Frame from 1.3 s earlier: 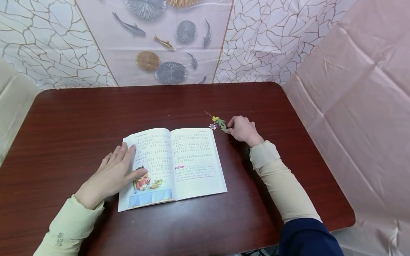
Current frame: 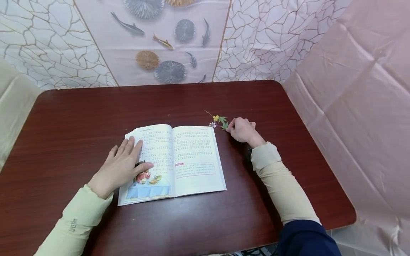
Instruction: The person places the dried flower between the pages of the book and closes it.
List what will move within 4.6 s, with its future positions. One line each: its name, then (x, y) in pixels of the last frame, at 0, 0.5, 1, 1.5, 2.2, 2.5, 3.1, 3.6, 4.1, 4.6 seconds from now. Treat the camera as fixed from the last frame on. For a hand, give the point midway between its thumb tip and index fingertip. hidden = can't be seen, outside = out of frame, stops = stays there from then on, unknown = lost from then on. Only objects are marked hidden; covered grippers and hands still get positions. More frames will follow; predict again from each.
green maple leaf: (225, 127) (225, 127) (215, 133) (204, 146) (200, 152) stops
right hand: (232, 130) (232, 131) (222, 137) (212, 150) (209, 154) (209, 154) (212, 149) (219, 146) (221, 145) (223, 143)

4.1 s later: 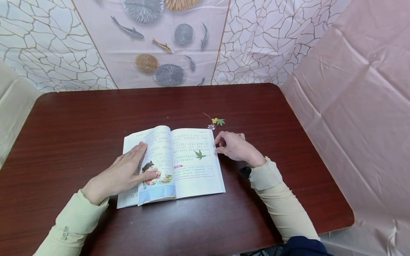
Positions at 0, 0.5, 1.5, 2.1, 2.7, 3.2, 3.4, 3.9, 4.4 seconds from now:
left hand: (156, 159) (154, 169) (169, 157) (152, 155) (150, 155) unknown
right hand: (219, 147) (221, 145) (228, 134) (232, 130) (229, 122) stops

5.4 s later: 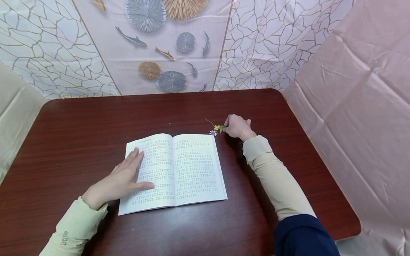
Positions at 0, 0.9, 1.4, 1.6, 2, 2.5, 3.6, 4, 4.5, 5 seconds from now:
green maple leaf: (222, 129) (223, 128) (223, 128) (223, 128) (223, 129) (218, 131) (206, 150) (206, 158) (207, 160) (206, 157)
right hand: (228, 128) (230, 128) (230, 128) (230, 128) (231, 129) (225, 132) (213, 148) (212, 149) (212, 152) (211, 152)

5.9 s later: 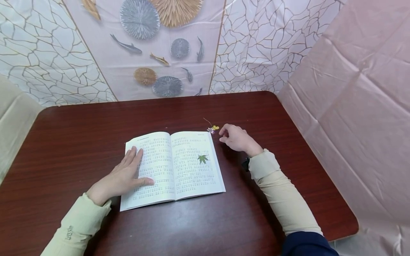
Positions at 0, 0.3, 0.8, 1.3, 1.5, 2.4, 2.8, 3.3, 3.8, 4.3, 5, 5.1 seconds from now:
left hand: (153, 165) (153, 164) (157, 161) (162, 159) (162, 156) (150, 144) (156, 154) (152, 158) unknown
right hand: (224, 136) (225, 135) (225, 133) (224, 132) (224, 133) (225, 132) (226, 129) (223, 125) stops

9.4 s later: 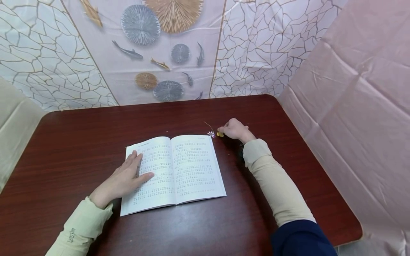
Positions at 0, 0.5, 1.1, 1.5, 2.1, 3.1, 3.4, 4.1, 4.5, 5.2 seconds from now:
yellow dried flower: (220, 134) (215, 135) (207, 140) (206, 142) (204, 144) (201, 152) (202, 155) stops
right hand: (226, 133) (221, 134) (213, 141) (213, 142) (210, 145) (207, 153) (208, 155) (208, 155) (209, 154) (222, 133)

